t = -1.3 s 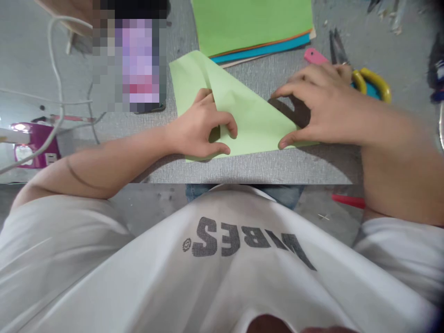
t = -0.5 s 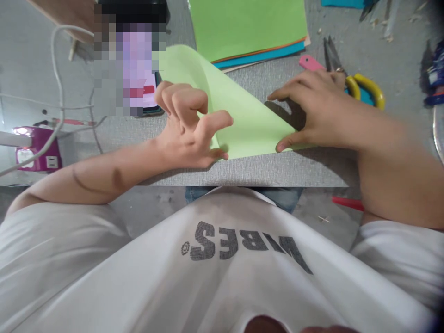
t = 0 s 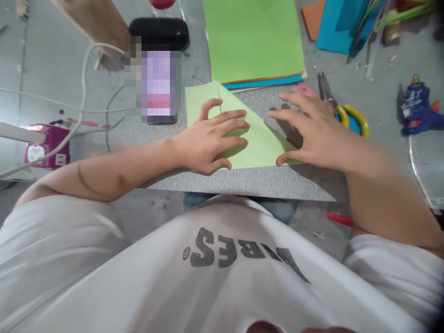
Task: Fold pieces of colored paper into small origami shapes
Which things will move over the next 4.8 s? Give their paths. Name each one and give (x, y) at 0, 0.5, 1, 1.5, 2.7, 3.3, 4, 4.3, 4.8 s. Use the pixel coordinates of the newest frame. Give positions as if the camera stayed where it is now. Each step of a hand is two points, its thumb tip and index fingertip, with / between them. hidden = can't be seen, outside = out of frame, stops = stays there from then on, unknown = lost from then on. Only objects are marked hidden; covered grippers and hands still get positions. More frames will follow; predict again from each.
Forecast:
light green paper sheet: (239, 134) (236, 134) (236, 134) (238, 136) (235, 160) (239, 184) (305, 107) (242, 70) (288, 97)
left hand: (237, 168)/(243, 147) (232, 165)/(250, 123) (232, 166)/(244, 109) (233, 165)/(241, 94) (219, 185)/(243, 124) (241, 152)/(231, 150) (257, 130)/(238, 115) (223, 96)/(206, 72) (236, 103)/(222, 108)
right hand: (272, 156)/(266, 115) (273, 159)/(255, 139) (274, 159)/(255, 137) (246, 154)/(227, 110) (282, 200)/(277, 180) (278, 200)/(264, 199) (242, 213)/(240, 208) (273, 103)/(287, 77) (299, 103)/(307, 98)

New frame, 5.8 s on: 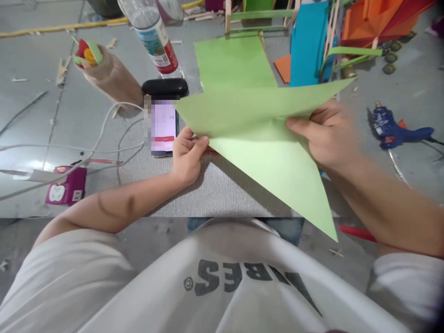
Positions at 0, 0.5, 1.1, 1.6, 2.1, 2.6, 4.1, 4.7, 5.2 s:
light green paper sheet: (267, 139) (280, 157) (261, 208) (257, 201) (267, 181) (269, 160) (261, 196) (263, 201) (263, 202)
left hand: (211, 134)/(206, 130) (204, 131)/(203, 135) (232, 190)/(259, 181) (244, 189)/(244, 171) (250, 194)/(238, 188) (223, 147)/(214, 138) (238, 156)/(228, 159) (243, 171)/(235, 170) (241, 169)/(241, 169)
right hand: (278, 123)/(280, 118) (303, 135)/(307, 130) (274, 173)/(270, 184) (270, 186)/(260, 187) (264, 166)/(270, 142) (281, 145)/(299, 131) (240, 174)/(247, 178) (233, 177)/(241, 180) (237, 169)/(240, 178)

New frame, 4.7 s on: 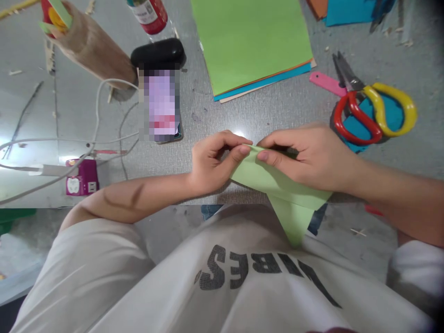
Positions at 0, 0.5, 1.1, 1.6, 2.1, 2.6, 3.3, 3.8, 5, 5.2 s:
light green paper sheet: (284, 188) (285, 189) (287, 191) (282, 185) (278, 178) (261, 165) (259, 159) (282, 102) (313, 149) (278, 171)
left hand: (259, 152)/(248, 152) (255, 149)/(256, 149) (262, 154)/(253, 151) (254, 145)/(247, 147) (250, 138)/(240, 141) (234, 114)/(227, 118) unknown
right hand: (246, 160)/(255, 163) (250, 151)/(255, 161) (258, 151)/(258, 160) (257, 151)/(262, 158) (258, 150)/(263, 155) (259, 149)/(264, 149) (270, 149)/(277, 148) (286, 124)/(294, 123) (378, 83)/outside (290, 121)/(349, 92)

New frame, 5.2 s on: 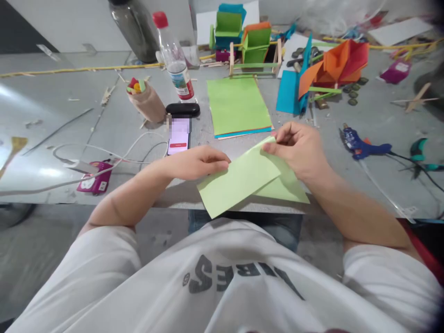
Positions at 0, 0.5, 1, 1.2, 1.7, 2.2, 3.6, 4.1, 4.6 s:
light green paper sheet: (250, 179) (243, 191) (243, 182) (244, 189) (250, 181) (252, 181) (259, 179) (255, 183) (254, 186)
left hand: (234, 171)/(229, 174) (237, 189)/(248, 191) (235, 190)/(244, 184) (234, 196)/(244, 187) (236, 171)/(243, 192) (240, 178)/(232, 192) (233, 169)/(223, 180) (232, 173)/(227, 182) (229, 177)/(220, 183)
right hand: (253, 150)/(281, 141) (243, 167)/(260, 161) (254, 158)/(255, 149) (248, 165)/(253, 164) (252, 162)/(261, 160) (257, 159)/(260, 156) (262, 161)/(261, 158) (266, 169)/(257, 165) (263, 171)/(258, 171)

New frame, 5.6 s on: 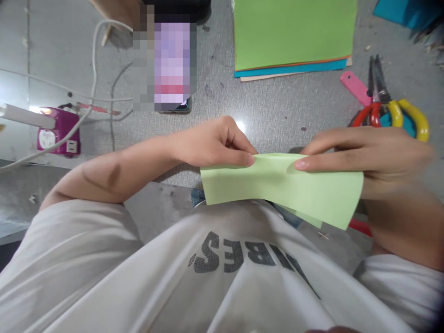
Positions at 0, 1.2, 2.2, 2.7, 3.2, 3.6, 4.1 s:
light green paper sheet: (284, 187) (272, 171) (263, 179) (259, 182) (255, 189) (253, 190) (250, 186)
left hand: (253, 164)/(243, 163) (251, 153)/(246, 158) (257, 159)/(256, 166) (263, 161)/(259, 169) (266, 162)/(262, 172) (261, 160)/(264, 167) (265, 155)/(257, 160)
right hand: (324, 173)/(294, 169) (279, 152)/(296, 133) (279, 155)/(279, 154) (279, 157)/(281, 168) (269, 159)/(285, 177) (263, 160)/(279, 174) (264, 157)/(271, 169)

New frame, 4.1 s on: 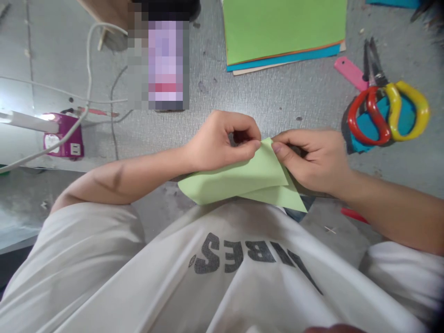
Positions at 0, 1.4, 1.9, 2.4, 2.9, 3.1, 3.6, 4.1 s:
light green paper sheet: (246, 178) (294, 78) (304, 75) (196, 157) (237, 143) (241, 146) (249, 141) (252, 148)
small pink utility knife: (351, 74) hidden hidden hidden (328, 68) (316, 76) (271, 114) (280, 99)
left hand: (260, 146)/(252, 152) (206, 98)/(206, 100) (196, 49)/(189, 57) unknown
right hand: (259, 148)/(267, 160) (330, 123)/(314, 111) (342, 119)/(314, 121) (322, 97)/(307, 105) (323, 69)/(330, 75) (312, 70)/(323, 75) (285, 106)/(273, 113) (283, 90)/(275, 102)

